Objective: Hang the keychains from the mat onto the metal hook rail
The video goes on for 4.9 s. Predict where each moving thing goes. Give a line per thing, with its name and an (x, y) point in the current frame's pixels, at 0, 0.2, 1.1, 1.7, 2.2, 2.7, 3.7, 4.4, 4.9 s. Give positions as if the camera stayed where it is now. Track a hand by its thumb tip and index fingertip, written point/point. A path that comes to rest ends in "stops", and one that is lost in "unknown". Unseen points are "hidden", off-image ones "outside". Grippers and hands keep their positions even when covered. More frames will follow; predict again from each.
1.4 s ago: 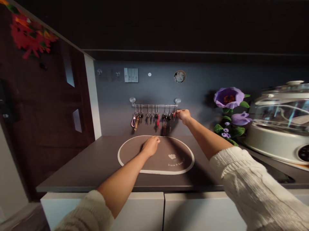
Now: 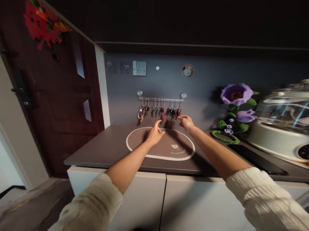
keychain with pink loop strap: (140, 114) (140, 114) (140, 114) (140, 112) (152, 112) (150, 119) (146, 135) hidden hidden
keychain with long brown pendant: (143, 115) (143, 115) (143, 115) (144, 112) (150, 118) (148, 124) (144, 139) hidden hidden
small black-headed key on ring: (147, 110) (147, 110) (147, 110) (147, 109) hidden hidden (153, 139) hidden hidden
keys with reddish oval fob: (180, 112) (180, 112) (180, 112) (180, 112) (177, 110) (183, 105) hidden hidden hidden
keychain with bright red tag: (163, 114) (163, 114) (163, 114) (163, 114) (163, 114) (163, 114) (162, 112) (161, 137) (161, 137)
black keys with dark strap: (169, 116) (169, 116) (169, 116) (169, 116) (166, 116) (172, 115) (170, 139) (170, 139) hidden
left hand: (163, 132)/(161, 120) (165, 134)/(157, 115) (152, 146)/(142, 124) (148, 114)/(140, 108) (153, 107)/(148, 107) unknown
right hand: (178, 118)/(179, 117) (174, 122)/(179, 113) (169, 145)/(175, 125) (173, 115)/(184, 110) (166, 108)/(174, 109) (173, 103)/(181, 103) (158, 111)/(160, 113) (162, 130)/(163, 131) (165, 119)/(170, 134)

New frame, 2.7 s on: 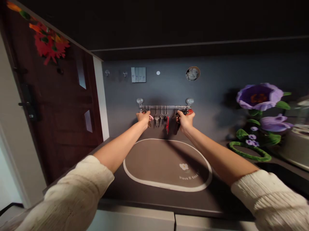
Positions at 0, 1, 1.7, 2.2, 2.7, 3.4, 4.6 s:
keychain with pink loop strap: (152, 129) (147, 148) stops
keychain with long brown pendant: (150, 136) (146, 154) hidden hidden hidden hidden (154, 149)
keychain with bright red tag: (167, 123) (165, 121) (165, 150) stops
black keys with dark strap: (177, 124) (177, 153) (177, 153) hidden hidden hidden hidden
right hand: (178, 110)/(187, 110) (161, 120)/(163, 122) (167, 143)/(168, 144) (169, 132)/(176, 152) (182, 138)/(184, 159) (159, 134)/(159, 136) (158, 140)/(156, 140)

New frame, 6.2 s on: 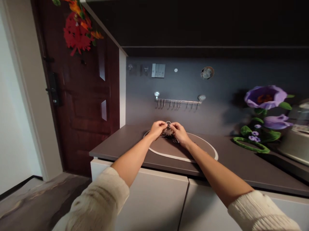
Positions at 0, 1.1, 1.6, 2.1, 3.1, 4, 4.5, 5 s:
keychain with pink loop strap: hidden (160, 135) (160, 135) (160, 135) (160, 135) (162, 134) (162, 132) (161, 127)
keychain with long brown pendant: (168, 130) (155, 113) stops
left hand: (168, 124)/(168, 125) (152, 122)/(152, 125) (153, 122)/(153, 125) (154, 123)/(154, 126) (161, 132)/(160, 133) (161, 133)/(160, 133) (160, 131)/(160, 132) (160, 127)/(161, 127)
right hand: (170, 125)/(170, 127) (161, 104)/(159, 106) unknown

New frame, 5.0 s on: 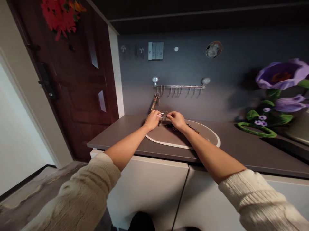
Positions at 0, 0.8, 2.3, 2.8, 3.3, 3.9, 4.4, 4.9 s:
keychain with pink loop strap: (162, 116) (165, 123) (160, 103) stops
left hand: (160, 115)/(161, 115) (163, 114)/(164, 115) (155, 111)/(157, 114) (155, 111)/(157, 115) (155, 111)/(157, 115) (155, 112)/(157, 115) (165, 117)/(167, 118) (167, 124)/(170, 124)
right hand: (168, 115)/(167, 117) (168, 111)/(167, 112) (166, 95)/(166, 96) unknown

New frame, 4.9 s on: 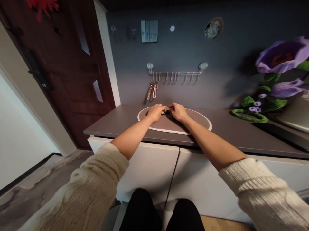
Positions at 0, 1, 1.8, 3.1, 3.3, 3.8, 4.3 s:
small black-headed key on ring: hidden (164, 110) (165, 108) (163, 91) (161, 87) (160, 82) (161, 85)
left hand: (162, 112)/(166, 112) (162, 106)/(163, 107) (163, 105)/(164, 107) (157, 103)/(158, 106) stops
right hand: (171, 109)/(168, 108) (167, 110)/(165, 109) (167, 106)/(166, 107) (166, 89)/(165, 91) (164, 84)/(163, 86) (163, 79)/(161, 80) (162, 82)/(161, 83)

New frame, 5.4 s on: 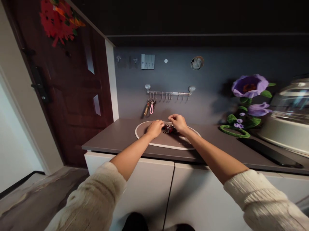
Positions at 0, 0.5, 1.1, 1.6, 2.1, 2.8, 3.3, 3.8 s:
small silver keys on ring: hidden hidden hidden (163, 126) (164, 126) (166, 127) (167, 120) (163, 105)
right hand: (169, 118)/(168, 119) (168, 127)/(165, 127) (167, 127)/(165, 127) (165, 126)/(164, 126) (166, 123)/(165, 124) (169, 122)/(168, 123) (169, 115)/(169, 117) (165, 103)/(165, 104)

